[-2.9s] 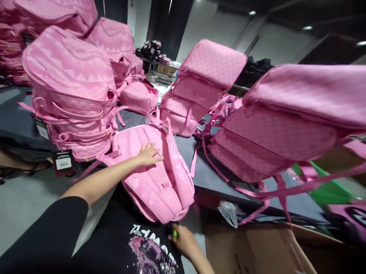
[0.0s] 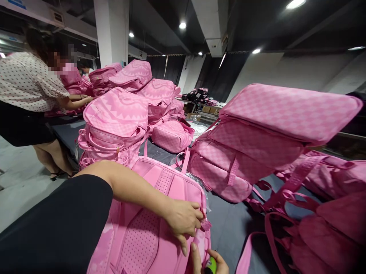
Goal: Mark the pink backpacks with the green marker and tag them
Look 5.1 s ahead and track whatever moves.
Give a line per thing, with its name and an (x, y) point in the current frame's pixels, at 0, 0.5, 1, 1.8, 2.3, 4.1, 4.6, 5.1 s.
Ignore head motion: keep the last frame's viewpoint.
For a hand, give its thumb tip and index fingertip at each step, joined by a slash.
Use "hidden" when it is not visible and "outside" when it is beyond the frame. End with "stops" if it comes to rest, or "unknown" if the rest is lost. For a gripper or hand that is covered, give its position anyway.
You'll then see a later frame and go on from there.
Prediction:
green marker: hidden hidden outside (216, 272) (208, 266) hidden hidden hidden
pink patterned backpack: (150, 225) (150, 222) (151, 229) (155, 215) (154, 212) (140, 245) (160, 215) (151, 247)
left hand: (186, 257)/(182, 236) (191, 240)/(190, 217) (186, 222)/(183, 204) (182, 244)/(178, 238) (182, 240)/(179, 236) outside/(161, 257) (154, 238)/(153, 236) (167, 222)/(179, 196)

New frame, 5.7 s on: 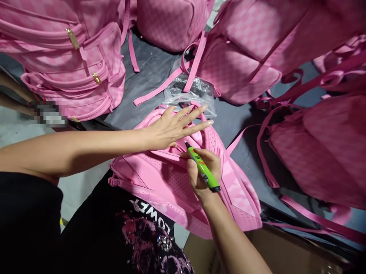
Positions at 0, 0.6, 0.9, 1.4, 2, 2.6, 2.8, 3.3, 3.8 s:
green marker: (202, 167) (192, 150) (197, 154) (193, 152) (187, 151) (185, 153) (176, 150) (177, 148) (172, 146)
pink patterned backpack: (183, 174) (178, 168) (176, 166) (180, 168) (177, 163) (183, 168) (185, 173) (188, 172) (185, 171)
left hand: (177, 139)/(210, 121) (180, 138)/(206, 114) (181, 138)/(205, 114) (177, 134)/(203, 116) (181, 138)/(207, 116) (157, 139)/(188, 104) (156, 139)/(184, 104) (152, 131)/(184, 107) (150, 129)/(184, 106)
right hand: (188, 160)/(194, 148) (184, 152)/(181, 151) (188, 153)/(185, 152) (184, 150)/(179, 145) (180, 149)/(177, 145) (175, 150)/(172, 143) (167, 147)/(164, 139) (168, 145)/(165, 137) (162, 142)/(159, 135)

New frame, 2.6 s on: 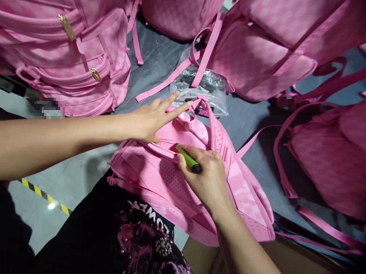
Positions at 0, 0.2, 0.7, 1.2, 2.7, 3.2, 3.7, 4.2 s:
green marker: (188, 158) (178, 154) (180, 152) (174, 150) (231, 110) (255, 114) (216, 146) (195, 137)
pink patterned backpack: (186, 174) (188, 179) (192, 178) (188, 176) (183, 168) (178, 177) (178, 177) (174, 172)
black and pink hang tag: hidden hidden hidden hidden hidden (223, 94) (189, 165) (174, 134)
left hand: (159, 141)/(195, 102) (157, 140)/(190, 101) (153, 132)/(190, 105) (151, 129)/(190, 104) (152, 125)/(185, 107) (186, 103)/(201, 75) (177, 142)/(181, 143) (151, 146)/(154, 138)
right hand: (178, 154)/(175, 146) (168, 150)/(166, 141) (169, 148)/(166, 140) (163, 145)/(160, 137) (206, 114)/(201, 113) (238, 97)/(227, 87) (183, 148)/(181, 149) (195, 140)/(185, 134)

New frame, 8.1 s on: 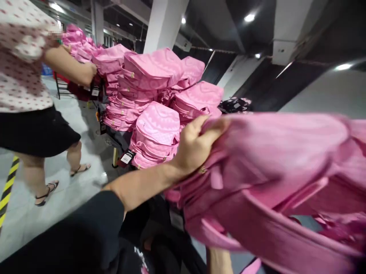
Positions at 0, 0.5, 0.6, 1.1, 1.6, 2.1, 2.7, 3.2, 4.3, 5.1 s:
green marker: hidden hidden outside (214, 255) outside outside outside outside outside outside
pink patterned backpack: (263, 183) (193, 234) (198, 234) (205, 234) (211, 233) (213, 231) (217, 224) (218, 221) (216, 224) outside
left hand: (196, 143)/(188, 145) (162, 228)/(168, 217) (170, 252)/(181, 236) (202, 228)/(207, 229) (238, 245)/(230, 232) (231, 253)/(231, 244) (238, 248)/(228, 245) (239, 247)/(231, 245) (238, 251)/(231, 246) (199, 236)/(201, 229)

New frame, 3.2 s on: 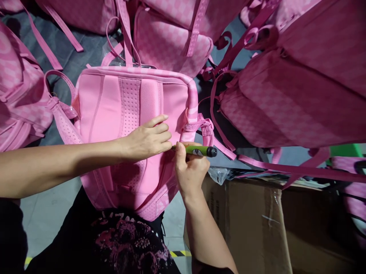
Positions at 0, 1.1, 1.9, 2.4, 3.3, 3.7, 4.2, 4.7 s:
green marker: (196, 150) (186, 158) (167, 208) (133, 204) (147, 163) (141, 159) (144, 160) (146, 163)
pink patterned backpack: (134, 141) (133, 148) (146, 208) (140, 199) (136, 181) (135, 176) (135, 175) (134, 186)
left hand: (170, 142)/(164, 144) (171, 144)/(165, 144) (123, 181)/(123, 170) (121, 145)/(130, 111) (128, 140)/(144, 115) (129, 141)/(143, 114) (128, 139)/(143, 114) (114, 148)/(132, 112)
right hand: (179, 145)/(175, 148) (178, 155)/(178, 153) (150, 191)/(142, 187) (123, 192)/(113, 185) (139, 164)/(133, 160) (135, 162)/(129, 155) (134, 161)/(130, 156) (136, 164)/(130, 157)

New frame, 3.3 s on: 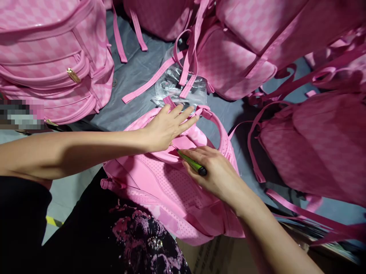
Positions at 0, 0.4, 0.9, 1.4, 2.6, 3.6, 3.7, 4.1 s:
green marker: (192, 162) (187, 157) (189, 158) (191, 162) (171, 151) (168, 147) (164, 149) (236, 111)
pink patterned backpack: (172, 175) (171, 171) (171, 170) (171, 178) (185, 176) (181, 176) (181, 180) (180, 172)
left hand: (173, 136)/(198, 118) (173, 137)/(196, 117) (173, 136)/(196, 117) (159, 140)/(190, 113) (148, 128)/(186, 107) (149, 128)/(184, 108) (150, 128)/(185, 108) (140, 133)/(179, 116)
right hand: (183, 161)/(177, 155) (180, 157)/(173, 149) (179, 156)/(173, 150) (180, 159)/(174, 152) (161, 148)/(157, 138) (157, 146)/(153, 137) (155, 145)/(151, 137) (226, 111)/(216, 104)

